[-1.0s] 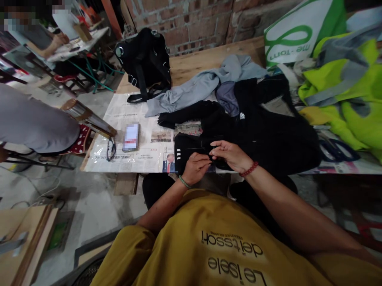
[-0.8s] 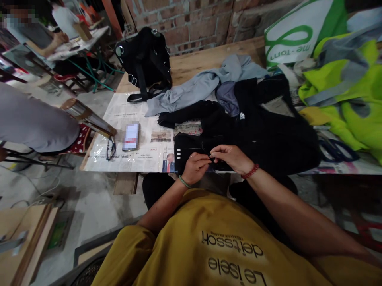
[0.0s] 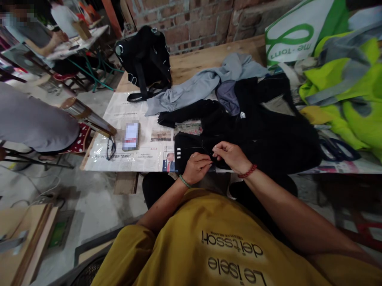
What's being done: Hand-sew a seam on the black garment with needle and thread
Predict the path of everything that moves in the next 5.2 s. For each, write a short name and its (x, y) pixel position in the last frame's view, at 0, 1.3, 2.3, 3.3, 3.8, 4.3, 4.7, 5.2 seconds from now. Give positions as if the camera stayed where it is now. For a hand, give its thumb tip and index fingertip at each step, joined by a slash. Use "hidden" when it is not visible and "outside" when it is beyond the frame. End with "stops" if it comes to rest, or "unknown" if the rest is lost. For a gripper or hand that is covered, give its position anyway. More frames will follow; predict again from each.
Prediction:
black garment: (254, 141) (254, 140) (254, 142) (257, 136) (259, 136) (259, 136) (259, 136) (263, 136)
sewing needle with thread: (213, 152) (216, 141) (270, 96) (264, 125) stops
left hand: (211, 164)/(213, 163) (211, 166)/(214, 166) (208, 161)/(210, 153) (186, 161)/(190, 160) (172, 154)/(175, 150) (184, 165)/(186, 161) (179, 161)/(182, 159) (184, 163)/(186, 166)
right hand: (213, 150)/(214, 152) (215, 137)/(217, 140) (275, 94)/(268, 91) (266, 124)/(261, 124) stops

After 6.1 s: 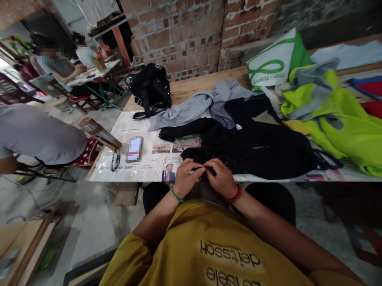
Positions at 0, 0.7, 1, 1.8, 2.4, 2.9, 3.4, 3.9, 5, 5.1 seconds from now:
sewing needle with thread: (205, 165) (207, 165) (207, 165) (212, 162) (218, 162) (194, 163) (298, 96) (311, 97) (328, 115) (324, 115)
left hand: (204, 168)/(203, 168) (195, 171)/(195, 157) (194, 172)/(200, 161) (197, 175)/(200, 172) (180, 154)/(188, 152) (186, 171)/(191, 162) (177, 161)/(177, 161) (176, 164)/(176, 158) (209, 165)/(208, 162) (207, 164)/(207, 163)
right hand: (207, 168)/(201, 166) (208, 166)/(206, 168) (208, 166)/(207, 168) (213, 171)/(209, 171) (216, 172)/(213, 173) (193, 170)/(192, 172) (286, 104)/(293, 96) (297, 103)/(305, 105) (326, 113)/(336, 116) (323, 114)/(332, 115)

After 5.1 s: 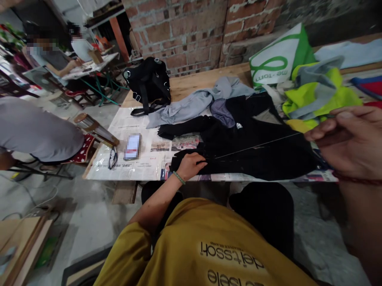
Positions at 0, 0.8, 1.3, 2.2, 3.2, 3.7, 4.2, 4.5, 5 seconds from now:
sewing needle with thread: (331, 115) (204, 156) (209, 160) (209, 165) (206, 162) (206, 166) stops
left hand: (207, 163)/(206, 162) (203, 170)/(207, 171) stops
right hand: (330, 114)/(340, 115) (208, 157)/(203, 159) (216, 161)/(209, 162) (213, 165)/(209, 168) (208, 164)/(203, 161) (202, 162)/(206, 164) (203, 161)/(207, 167) stops

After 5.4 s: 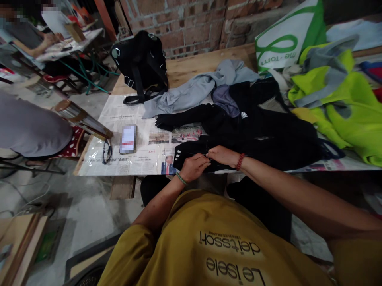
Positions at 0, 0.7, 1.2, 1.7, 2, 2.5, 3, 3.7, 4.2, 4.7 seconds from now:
left hand: (210, 163)/(210, 163) (202, 166)/(203, 165) (200, 166)/(200, 165) (208, 169)/(207, 167) (209, 167)/(207, 167) (209, 170)/(208, 169) (209, 166)/(209, 165) (208, 165)/(209, 164) (207, 165)/(209, 160) (209, 165)/(210, 164)

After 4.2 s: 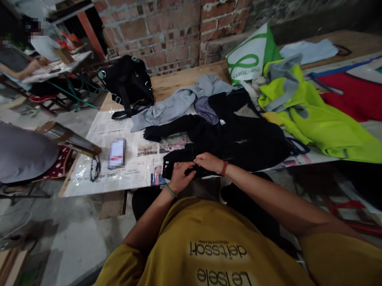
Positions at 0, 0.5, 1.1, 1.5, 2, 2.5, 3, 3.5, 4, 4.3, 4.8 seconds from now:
sewing needle with thread: (195, 161) (196, 166) (193, 163) (196, 169) (195, 166) (194, 166) (197, 171) (198, 172) (200, 175) (201, 178) (200, 178)
left hand: (194, 171)/(195, 166) (195, 171)/(196, 170) (195, 172)/(196, 171) (193, 167)/(194, 167) (195, 171)/(196, 169) (196, 171)/(197, 170) (196, 168)/(196, 169) (197, 170)/(197, 170) (197, 176)/(199, 174) (194, 173)/(195, 171) (196, 175)/(197, 176)
right hand: (194, 160)/(198, 166) (194, 161)/(198, 168) (193, 161)/(194, 166) (194, 162)/(195, 168) (194, 163)/(199, 169) (192, 163)/(198, 168) (193, 163)/(197, 169) (205, 175)/(206, 183) (199, 175)/(201, 182) (202, 178)/(203, 186) (201, 180)/(201, 184)

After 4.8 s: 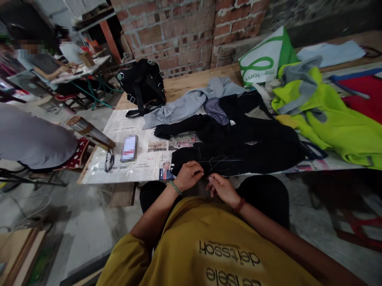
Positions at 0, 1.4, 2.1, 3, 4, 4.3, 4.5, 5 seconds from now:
sewing needle with thread: (208, 176) (208, 173) (207, 175) (221, 157) (234, 105) (234, 105) (207, 116) (237, 97)
left hand: (203, 173)/(204, 174) (201, 167)/(203, 168) (202, 174)/(203, 166) (195, 166)/(195, 160) (197, 168)/(198, 162) stops
right hand: (208, 178)/(208, 182) (208, 175)/(208, 182) (209, 176)/(207, 181) (224, 160)/(219, 160) (240, 104)/(239, 107) (235, 102)/(225, 108) (212, 110)/(204, 119) (238, 93)/(233, 98)

